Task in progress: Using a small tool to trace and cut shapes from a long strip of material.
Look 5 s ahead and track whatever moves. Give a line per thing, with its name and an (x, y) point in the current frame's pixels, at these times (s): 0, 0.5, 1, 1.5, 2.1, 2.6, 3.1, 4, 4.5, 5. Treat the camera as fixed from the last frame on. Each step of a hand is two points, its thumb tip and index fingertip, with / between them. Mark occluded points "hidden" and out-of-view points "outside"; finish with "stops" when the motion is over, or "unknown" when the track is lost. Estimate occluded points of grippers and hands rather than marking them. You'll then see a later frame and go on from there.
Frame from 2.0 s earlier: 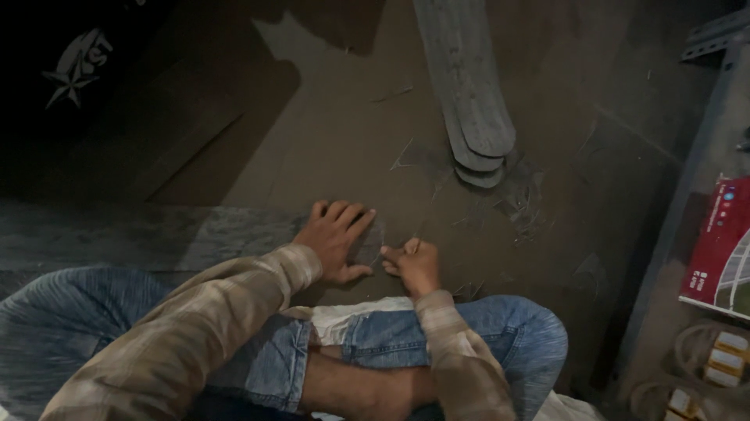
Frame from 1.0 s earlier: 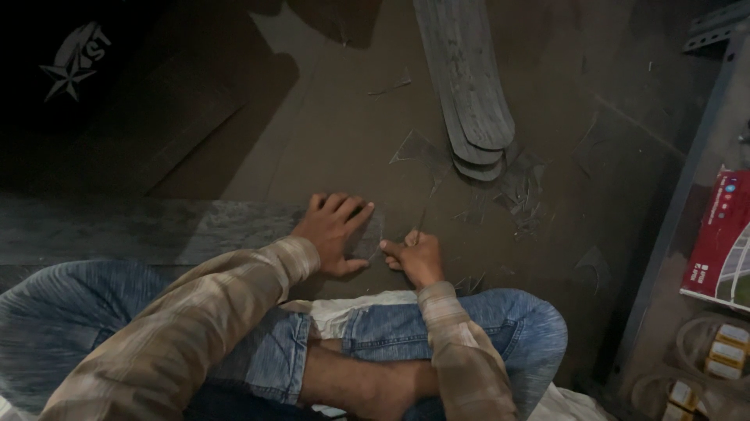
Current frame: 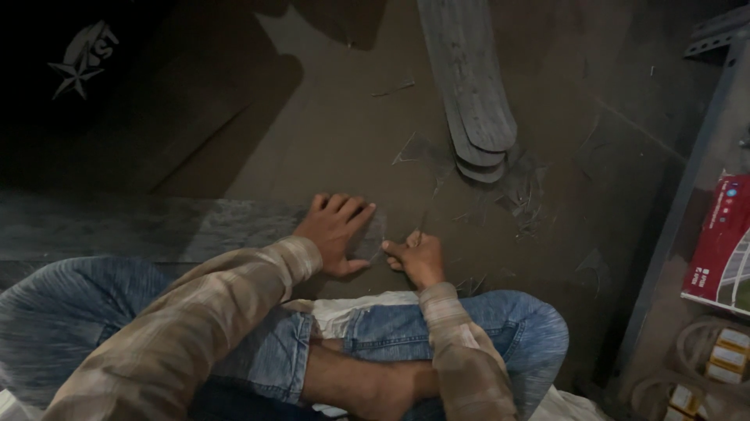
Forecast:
long gray strip of material: (193, 229) (192, 231) (182, 233) (179, 237) (170, 242) stops
small yellow-handled knife: (390, 251) (389, 250) (389, 226) (383, 230) (377, 228) stops
left hand: (362, 267)/(369, 205) (362, 267)/(369, 207) (364, 268)/(370, 210) (381, 295)/(375, 270) (381, 309)/(377, 288) (381, 317)/(376, 278) (382, 316)/(376, 293) stops
right hand: (385, 243)/(405, 247) (386, 244)/(404, 246) (399, 223)/(396, 228) (393, 228)/(393, 234) (384, 231)/(377, 214) (382, 233)/(374, 216) (384, 235)/(373, 215) (381, 232)/(373, 219) (383, 235)/(376, 219) (384, 234)/(382, 226)

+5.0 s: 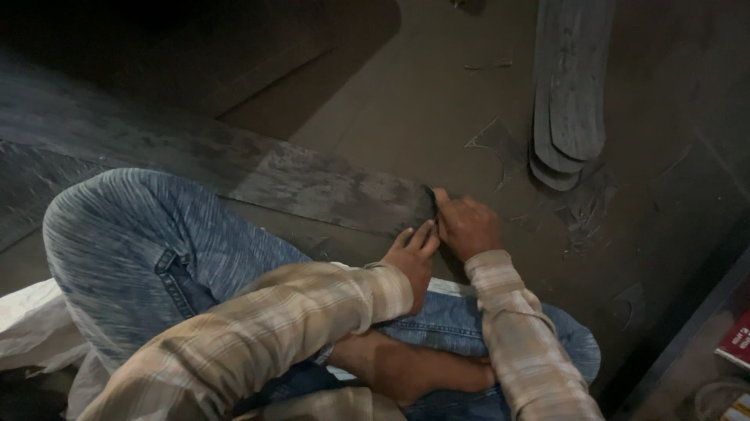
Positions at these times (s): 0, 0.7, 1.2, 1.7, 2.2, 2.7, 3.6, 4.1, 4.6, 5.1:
long gray strip of material: (223, 159) (228, 148) (229, 142) (248, 151) (250, 153) (255, 157) (271, 160) (272, 161) (270, 161) (266, 159)
small yellow-handled knife: (434, 202) (441, 196) (459, 179) (499, 218) (461, 202) (461, 201) (468, 221) (465, 230) (461, 240) (458, 245)
left hand: (416, 296)/(417, 263) (404, 215)/(420, 181) (402, 208)/(421, 175) (395, 239)/(431, 182) (404, 242)/(437, 187) (406, 245)/(439, 189) stops
right hand: (440, 210)/(442, 202) (449, 208)/(446, 187) (455, 198)/(455, 185) (509, 208)/(502, 207) (465, 214)/(464, 192) (470, 216)/(465, 193) (468, 238)/(475, 212) (462, 242)/(468, 223) (454, 247)/(465, 230) (451, 249)/(458, 240)

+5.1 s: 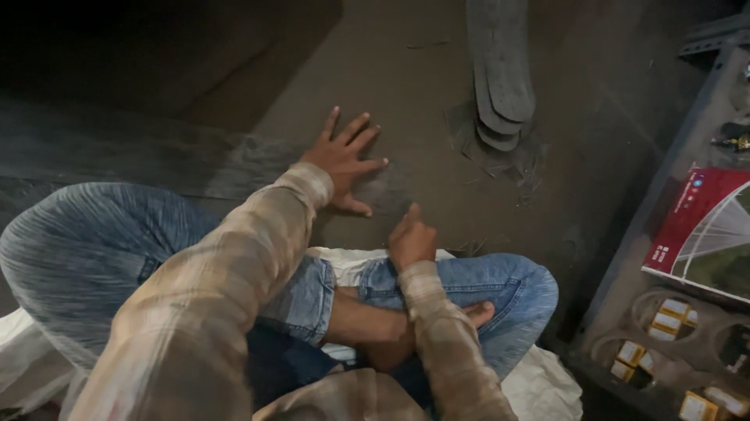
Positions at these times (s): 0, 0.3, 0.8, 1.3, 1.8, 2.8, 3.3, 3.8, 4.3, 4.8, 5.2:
long gray strip of material: (207, 163) (207, 162) (216, 164) (225, 163) (220, 157) (205, 166) (199, 191) (191, 190) (178, 192) (170, 167) (170, 170)
small yellow-handled knife: (411, 213) (405, 219) (399, 218) (384, 216) (427, 226) (435, 234) (422, 261) (408, 261) stops
left hand: (366, 219)/(381, 163) (370, 217)/(385, 161) (375, 215)/(388, 159) (378, 216)/(394, 156) (375, 217)/(402, 149) (404, 267)/(435, 176) (418, 208)/(408, 186) (418, 201)/(405, 181) (410, 210)/(405, 197) (401, 211)/(401, 200) (411, 212)/(406, 202)
right hand: (404, 217)/(410, 208) (400, 219)/(403, 217) (397, 218)/(395, 225) (389, 217)/(390, 221) (415, 226)/(421, 220) (440, 231)/(430, 225) (411, 225)/(442, 214) (429, 220)/(453, 209) (420, 217)/(447, 178) (416, 218)/(430, 201) (420, 222)/(456, 203)

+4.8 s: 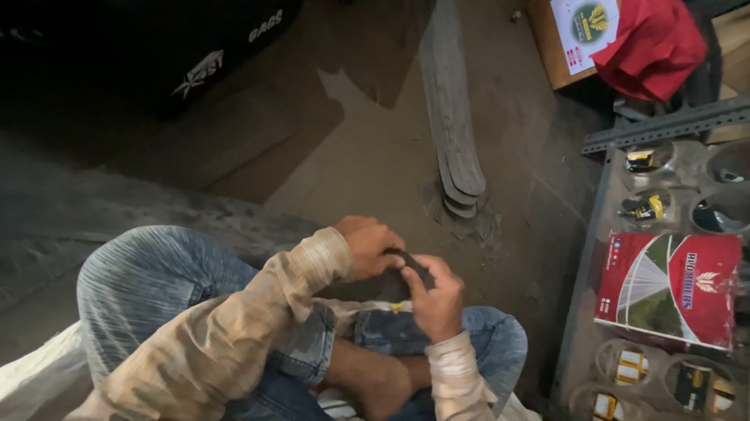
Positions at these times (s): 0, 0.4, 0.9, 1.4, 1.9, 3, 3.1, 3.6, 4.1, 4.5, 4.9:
long gray strip of material: (223, 226) (227, 226) (233, 222) (244, 229) (240, 222) (236, 219) (242, 221) (253, 230) (249, 216) (246, 229) (255, 230)
left hand: (398, 261)/(396, 255) (407, 260)/(401, 254) (410, 263)/(406, 257) (412, 263)/(409, 256) (416, 277)/(414, 268) (406, 274)/(406, 265) (409, 274)/(407, 265) (417, 253)/(410, 246) (413, 266)/(420, 260) (417, 223)/(407, 217) (414, 222)/(405, 215)
right hand: (407, 269)/(417, 256) (411, 270)/(438, 255) (425, 266)/(432, 254) (429, 266)/(438, 256) (444, 267)/(435, 271) (444, 258)/(437, 262) (443, 259)/(435, 262) (456, 249)/(436, 250) (447, 245)/(439, 250) (453, 264)/(449, 259) (422, 248)/(442, 241)

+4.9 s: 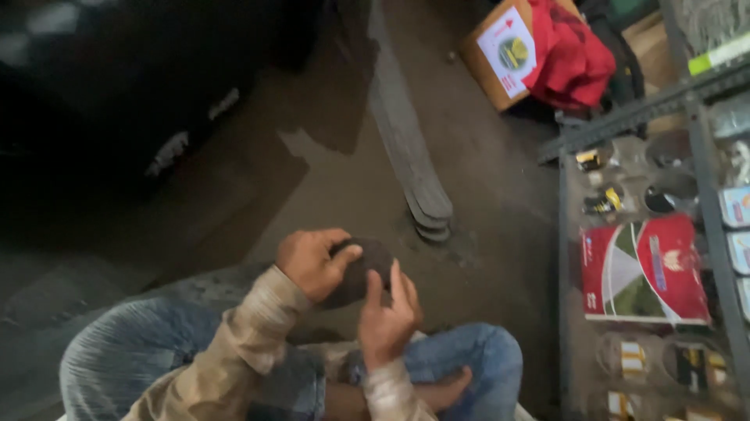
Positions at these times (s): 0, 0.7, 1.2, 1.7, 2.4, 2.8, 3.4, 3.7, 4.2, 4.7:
long gray strip of material: (205, 288) (178, 280) (168, 282) (171, 279) (185, 302) (188, 297) (158, 298) (141, 305) stops
small yellow-handled knife: hidden hidden hidden hidden (396, 304) (388, 312) (359, 251) (346, 253) (363, 259) (380, 264)
left hand: (360, 250)/(353, 244) (345, 268)/(345, 261) (345, 264)/(344, 261) (343, 259)/(343, 254) (358, 253)/(354, 244) (352, 249)/(350, 244) (347, 253)/(342, 252) (342, 256)/(340, 252) (339, 246)/(340, 236) (335, 239)/(330, 235)
right hand: (376, 273)/(395, 262) (358, 274)/(367, 267) (349, 272)/(366, 262) (348, 265)/(360, 256) (385, 313)/(398, 312) (394, 302)/(383, 304) (376, 265)/(376, 246) (366, 264)/(366, 247) (364, 284)/(366, 274) (393, 279)/(399, 263)

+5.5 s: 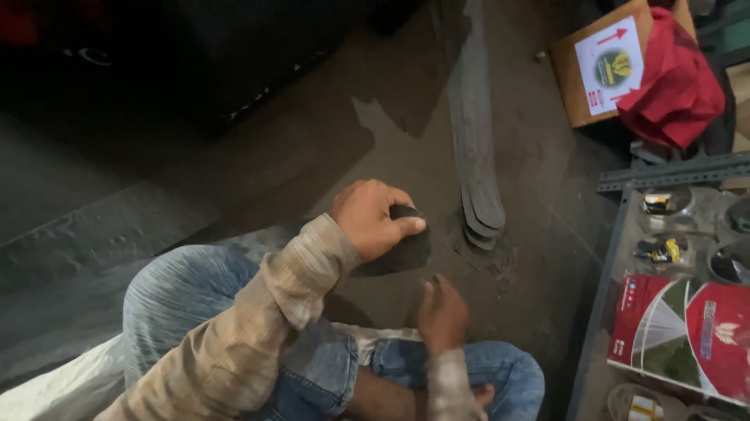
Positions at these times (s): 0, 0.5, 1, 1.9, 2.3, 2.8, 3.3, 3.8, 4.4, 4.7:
long gray strip of material: (246, 243) (253, 237) (254, 234) (257, 231) (255, 232) (246, 230) (240, 233) (243, 237) (252, 240) (260, 246)
small yellow-handled knife: (422, 270) (399, 281) stops
left hand: (420, 225)/(412, 218) (422, 227)/(413, 221) (422, 228)/(417, 221) (422, 225)/(414, 217) (423, 214)/(413, 214) (416, 226)/(410, 219) (416, 229)/(414, 225) (411, 226)/(405, 216) (405, 268)/(415, 182) (400, 265)/(396, 194)
right hand: (432, 281)/(440, 272) (420, 248)/(439, 241) (424, 241)/(431, 240) (434, 259)/(436, 238) (418, 239)/(433, 239) (445, 257)/(432, 250) (424, 273)/(402, 262) (418, 264)/(407, 256) (442, 233)/(434, 233) (407, 282)/(414, 287)

